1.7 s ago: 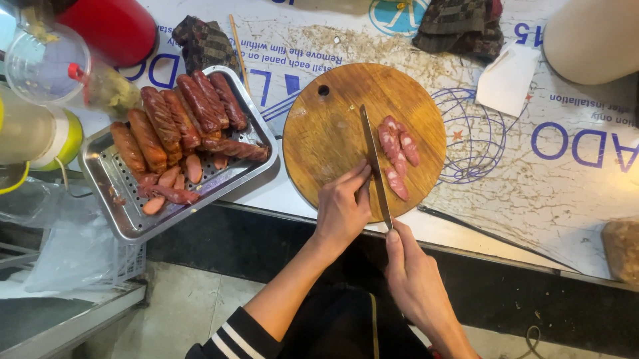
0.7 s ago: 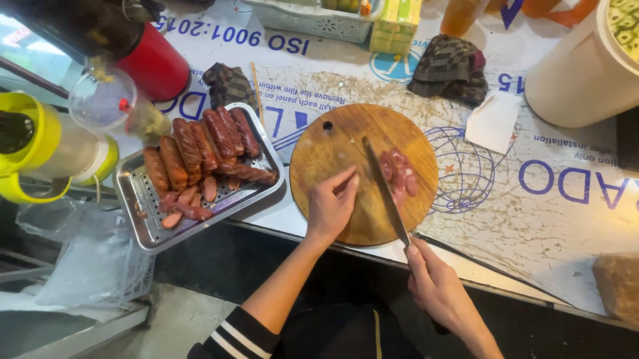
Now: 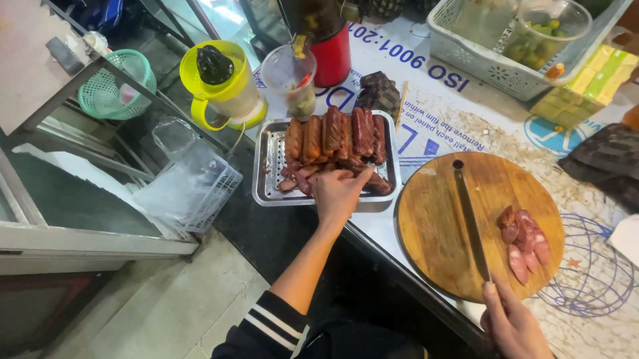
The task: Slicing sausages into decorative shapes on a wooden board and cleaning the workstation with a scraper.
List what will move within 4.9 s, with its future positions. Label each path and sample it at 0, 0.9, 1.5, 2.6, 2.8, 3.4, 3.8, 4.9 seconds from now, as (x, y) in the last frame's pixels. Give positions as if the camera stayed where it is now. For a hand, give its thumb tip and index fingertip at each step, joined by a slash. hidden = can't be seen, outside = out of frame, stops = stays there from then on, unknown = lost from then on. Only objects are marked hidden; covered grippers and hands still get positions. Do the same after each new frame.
long kitchen knife: (474, 237) (496, 239) (486, 238) (486, 236) (485, 228) (492, 238) (485, 233) (482, 220)
dark red scored sausage: (369, 179) (463, 228) (466, 233) (468, 233) (467, 235) (468, 229) (467, 233) (464, 235)
left hand: (369, 170)/(359, 181) (478, 232)/(469, 226) (474, 235)/(478, 217) (468, 239)/(477, 217) (468, 238)/(476, 219) (464, 238)/(477, 220) stops
right hand: (489, 288)/(480, 275) (496, 286)/(493, 258) (487, 291)/(481, 274) (490, 290)/(479, 272) (490, 278)/(475, 265) (496, 286)/(484, 273) (489, 280)/(476, 270) (490, 270)/(471, 267)

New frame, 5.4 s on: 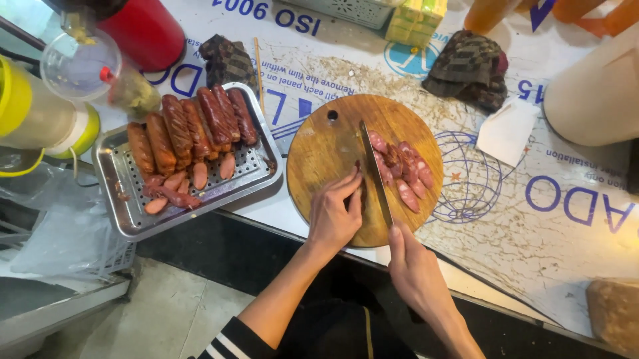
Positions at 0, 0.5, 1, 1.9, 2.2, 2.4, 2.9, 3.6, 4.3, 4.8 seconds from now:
long kitchen knife: (379, 184) (369, 189) (362, 168) (371, 200) (378, 187) (368, 187) (363, 180) (367, 190) stops
dark red scored sausage: (358, 182) (357, 188) (357, 188) (358, 187) (358, 184) (357, 192) (356, 193) stops
right hand: (392, 227)/(379, 222) (386, 235)/(379, 222) (377, 210)/(368, 213) (386, 246)/(376, 233) (390, 230)/(379, 224) (385, 234)/(376, 221) (380, 229)/(370, 218) (383, 239)/(373, 223) (381, 247)/(372, 232) (380, 240)/(370, 224)

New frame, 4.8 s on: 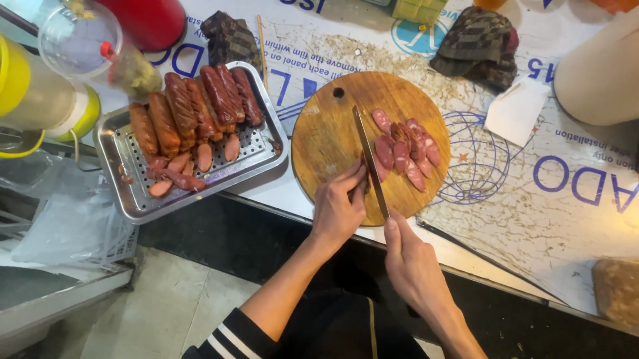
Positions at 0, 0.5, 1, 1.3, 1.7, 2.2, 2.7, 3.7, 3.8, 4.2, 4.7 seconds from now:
long kitchen knife: (373, 174) (374, 175) (367, 164) (371, 176) (371, 180) (365, 167) (369, 180) (370, 183) (371, 180) (373, 194) (366, 178)
dark red scored sausage: (363, 179) (364, 180) (361, 180) (360, 184) (360, 183) (359, 185) (360, 185) (359, 191) stops
left hand: (362, 184)/(367, 164) (362, 183)/(366, 164) (359, 187)/(365, 166) (359, 187)/(366, 168) (358, 188)/(364, 166) (360, 190)/(365, 167) (360, 192)/(365, 172) (362, 196)/(367, 176) (361, 196)/(366, 176) (358, 197)/(364, 178) (356, 196)/(364, 175)
right hand: (390, 220)/(379, 205) (389, 221)/(379, 212) (386, 212)/(373, 205) (389, 225)/(378, 210) (387, 226)/(379, 212) (383, 209)/(373, 197) (384, 231)/(375, 212) (385, 232)/(375, 213) (385, 232)/(374, 214) (387, 244)/(377, 227) (379, 225)/(368, 212)

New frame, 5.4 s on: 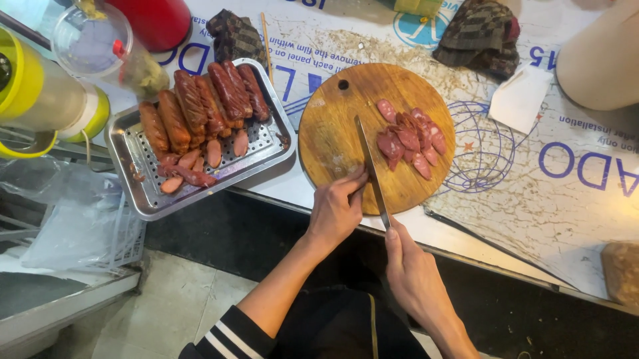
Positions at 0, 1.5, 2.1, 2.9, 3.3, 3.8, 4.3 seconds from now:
long kitchen knife: (374, 179) (414, 146) (386, 175) (385, 154) (382, 156) (378, 153) (376, 152)
reddish-brown scored sausage: (190, 101) (190, 101) (180, 111) (357, 155) (366, 159) stops
left hand: (364, 187)/(370, 170) (410, 122)/(408, 130) (212, 92)/(186, 80) (359, 156)/(359, 138) (371, 162)/(372, 142) stops
right hand: (392, 227)/(381, 212) (419, 192)/(430, 167) (417, 213)/(407, 198) (397, 199)/(385, 183) (399, 204)/(391, 187) (394, 202)/(385, 190) (392, 192)/(384, 182)

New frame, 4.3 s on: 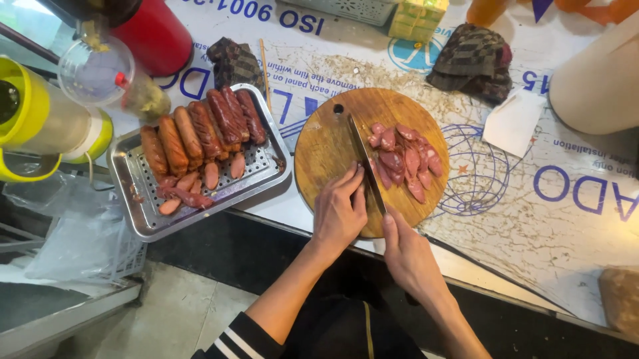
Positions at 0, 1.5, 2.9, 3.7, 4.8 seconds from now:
long kitchen knife: (369, 175) (375, 193) (362, 165) (367, 176) (363, 173)
right hand: (384, 215)/(377, 204) (392, 237)/(382, 227) (382, 212)/(372, 207) (386, 223)/(377, 214) (383, 215)/(374, 207)

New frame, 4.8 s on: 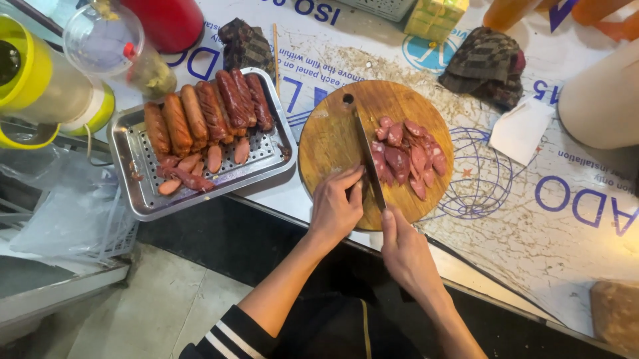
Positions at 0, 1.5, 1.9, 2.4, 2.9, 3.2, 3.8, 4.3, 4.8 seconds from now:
long kitchen knife: (371, 168) (372, 175) (370, 173) (380, 174) (372, 178) (369, 172) (376, 181) (367, 175) (372, 180)
left hand: (362, 181)/(367, 164) (362, 187)/(366, 171) (359, 189)/(366, 168) (362, 193)/(368, 173) (361, 194)/(366, 174) (358, 195)/(366, 174) stops
right hand: (388, 210)/(379, 202) (387, 225)/(377, 213) (384, 223)/(374, 214) (393, 224)/(381, 219) (385, 229)/(376, 212) (383, 221)/(371, 209) (389, 230)/(378, 216) (380, 227)/(368, 222) (382, 221)/(373, 215)

